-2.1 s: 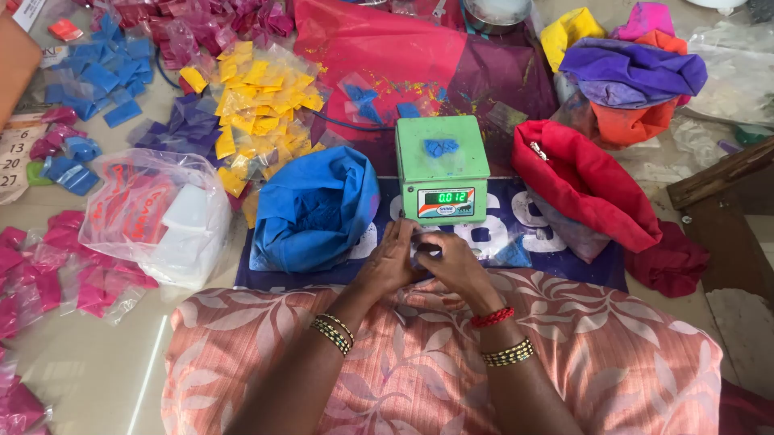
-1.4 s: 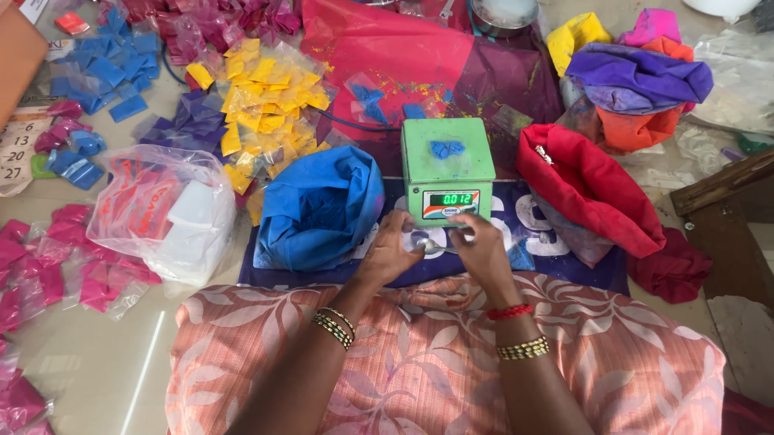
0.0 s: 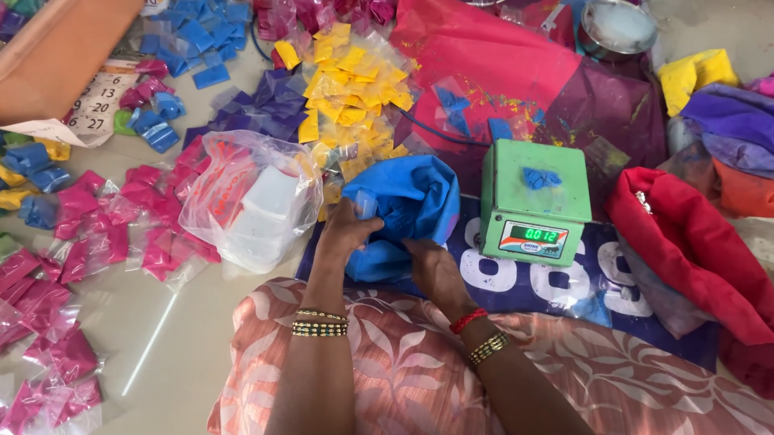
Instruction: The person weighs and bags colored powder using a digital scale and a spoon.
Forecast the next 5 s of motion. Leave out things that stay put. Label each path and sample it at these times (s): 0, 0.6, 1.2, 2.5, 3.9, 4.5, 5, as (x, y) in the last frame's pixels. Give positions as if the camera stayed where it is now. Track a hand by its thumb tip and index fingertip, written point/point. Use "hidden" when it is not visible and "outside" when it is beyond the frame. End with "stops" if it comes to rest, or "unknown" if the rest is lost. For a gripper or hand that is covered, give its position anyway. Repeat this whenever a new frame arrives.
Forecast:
metal spoon: hidden (422, 223) (418, 232) (453, 195) hidden hidden hidden
clear pouch for blue powder: (364, 208) (365, 205) (369, 204) (394, 203) (462, 222) (472, 235) (464, 240)
left hand: (381, 222)/(359, 213) (384, 223)/(359, 212) (385, 224)/(360, 204) (406, 233)/(389, 198) (465, 228)/(460, 206) (470, 236)/(468, 227) (460, 237)/(465, 231)
right hand: (417, 253)/(407, 242) (436, 231)/(430, 221) (428, 232)/(421, 228) (479, 188)/(467, 190) (470, 224)/(473, 212) (473, 245)/(479, 237) (471, 249)/(475, 244)

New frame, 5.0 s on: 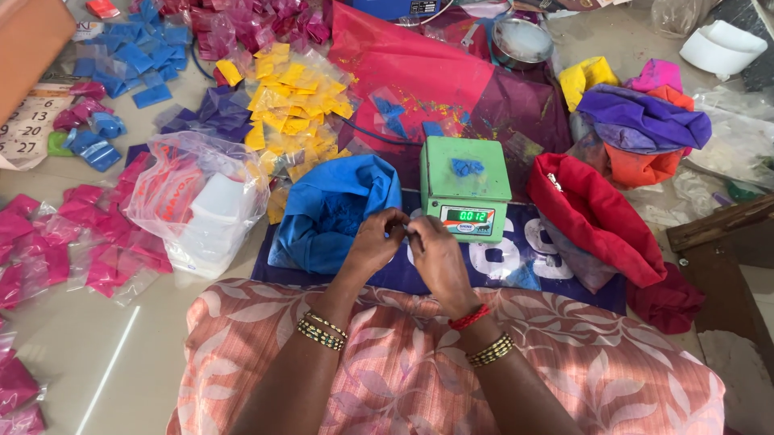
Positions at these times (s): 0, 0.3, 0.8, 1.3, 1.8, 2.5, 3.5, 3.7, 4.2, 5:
clear pouch for blue powder: (405, 227) (407, 227) (408, 222) (410, 221) (419, 236) (425, 246) (427, 249) (427, 245) (406, 222) (319, 183)
left hand: (403, 226)/(406, 221) (406, 230)/(406, 223) (410, 239)/(424, 220) (420, 247)/(431, 224) (425, 247)/(420, 224) (422, 252)/(424, 206) (428, 259)/(427, 213) (427, 260)/(429, 222) (418, 236)/(402, 212) (349, 197)/(321, 173)
right hand: (411, 233)/(413, 227) (419, 245)/(413, 234) (421, 245)/(414, 232) (426, 246)/(422, 240) (432, 248)/(424, 234) (422, 259)/(421, 250) (424, 257)/(417, 253) (427, 255)/(425, 254) (466, 224)/(460, 215) (382, 231)/(386, 219)

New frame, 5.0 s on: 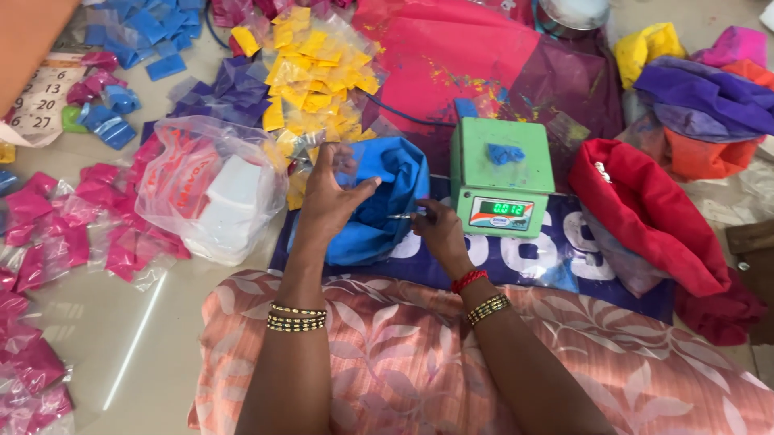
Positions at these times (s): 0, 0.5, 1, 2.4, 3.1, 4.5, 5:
metal spoon: (403, 216) (422, 190) (436, 167) (427, 144) (388, 217) stops
small packet of blue powder: (505, 156) (505, 156) (505, 156) (505, 156) (505, 156) (505, 156) (502, 140)
clear pouch for blue powder: (347, 164) (355, 175) (368, 180) (359, 170) (377, 177) (434, 253) (445, 245)
left hand: (379, 181)/(349, 153) (376, 196)/(351, 164) (381, 203)/(357, 166) (375, 179)/(347, 150) (400, 198)/(377, 163) (419, 242)/(426, 240) (433, 243)/(441, 241)
right hand: (411, 215)/(415, 202) (446, 194)/(441, 188) (471, 166)/(463, 160) (469, 163)/(461, 144) (381, 190)/(382, 171) (451, 258)/(444, 250) (513, 133)/(507, 127)

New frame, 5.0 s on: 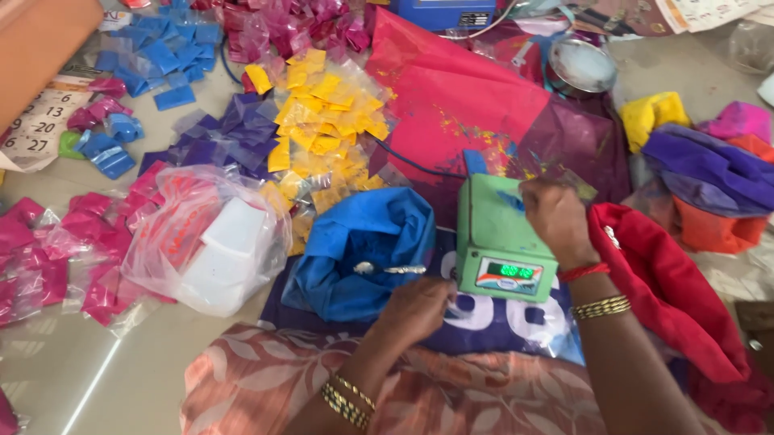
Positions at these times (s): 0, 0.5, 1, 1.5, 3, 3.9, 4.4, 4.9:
small packet of blue powder: (514, 201) (436, 138) (427, 143) stops
clear pouch for blue powder: (452, 302) (470, 304) (462, 283) (513, 223) (516, 202) stops
clear packet with some blue powder: (565, 343) (565, 343) (565, 343) (565, 343) (565, 343) (565, 343) (578, 331) (571, 302)
plastic bag of empty pouches: (212, 239) (212, 239) (212, 239) (212, 239) (212, 239) (212, 239) (221, 221) (214, 228)
left hand: (440, 301)/(449, 299) (449, 298)/(459, 297) (446, 280)/(453, 276) (435, 308)/(431, 294) (465, 401)/(459, 385) (315, 232)/(316, 233) (250, 207)/(250, 205) (266, 209)/(258, 205)
right hand: (526, 194)/(520, 188) (448, 121)/(444, 128) (464, 295)/(458, 267) (540, 231)/(535, 224) (539, 329)/(547, 314) (502, 321)/(513, 310) (523, 325)/(533, 317) (570, 308)/(568, 305)

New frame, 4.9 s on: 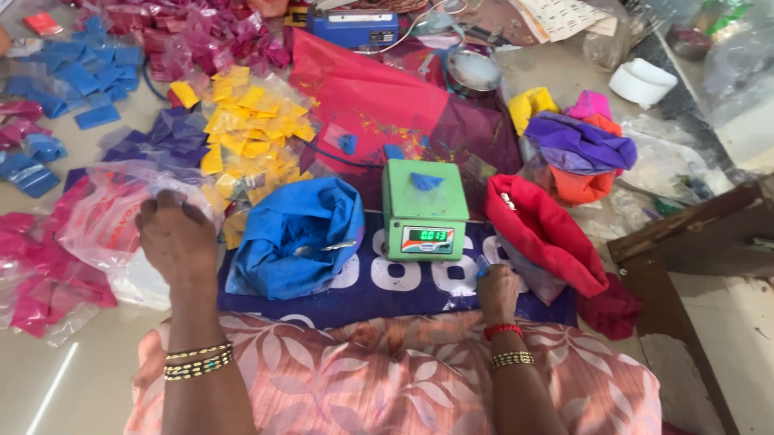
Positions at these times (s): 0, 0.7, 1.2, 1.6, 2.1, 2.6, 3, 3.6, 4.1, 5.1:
metal spoon: (327, 248) (327, 248) (378, 231) (419, 218) (454, 209) (452, 202) (449, 196) (445, 196) (478, 220) (497, 210)
clear packet with some blue powder: (486, 267) (471, 286) stops
left hand: (190, 210)/(182, 208) (227, 192)/(223, 178) (266, 206)/(268, 195) (271, 210)/(273, 201) (279, 215)/(282, 208) (353, 215)/(355, 207) (414, 196)/(411, 176) stops
right hand: (488, 273)/(487, 272) (368, 262)/(364, 252) (342, 260)/(334, 250) (445, 245)/(442, 235) (466, 223)/(464, 216) (464, 219)/(465, 210) (462, 215)/(461, 207) (461, 215)/(457, 209) (497, 242)/(494, 235) (515, 236)/(512, 230)

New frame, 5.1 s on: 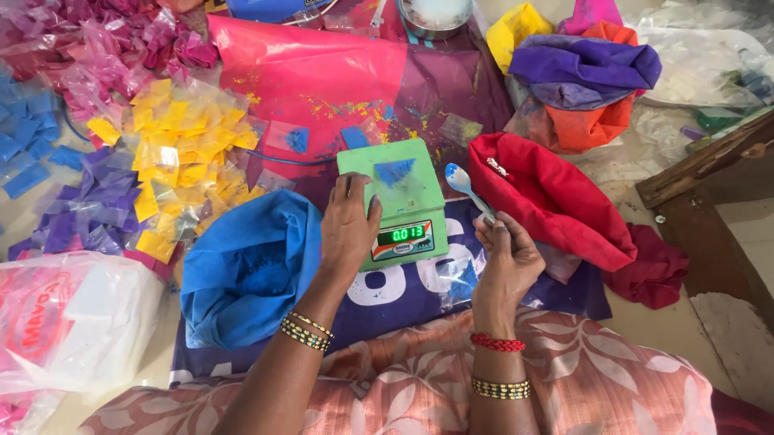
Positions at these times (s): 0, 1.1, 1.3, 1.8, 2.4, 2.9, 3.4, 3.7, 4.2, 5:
metal spoon: (473, 196) (313, 240) (303, 247) (438, 214) (420, 195) (420, 192) (432, 206) (475, 204) stops
left hand: (376, 199)/(367, 180) (224, 192)/(216, 182) (226, 198)/(221, 191) (356, 220)/(351, 199) (380, 173)/(386, 157) (379, 176)/(386, 160) (377, 178)/(386, 160) (385, 195)/(387, 174) (399, 202)/(391, 177) (390, 201)/(382, 178)
right hand: (501, 223)/(498, 214) (341, 270)/(329, 257) (332, 274)/(320, 256) (466, 233)/(463, 221) (438, 218)/(438, 205) (438, 220)/(437, 204) (459, 221)/(455, 212) (512, 227)/(507, 216) stops

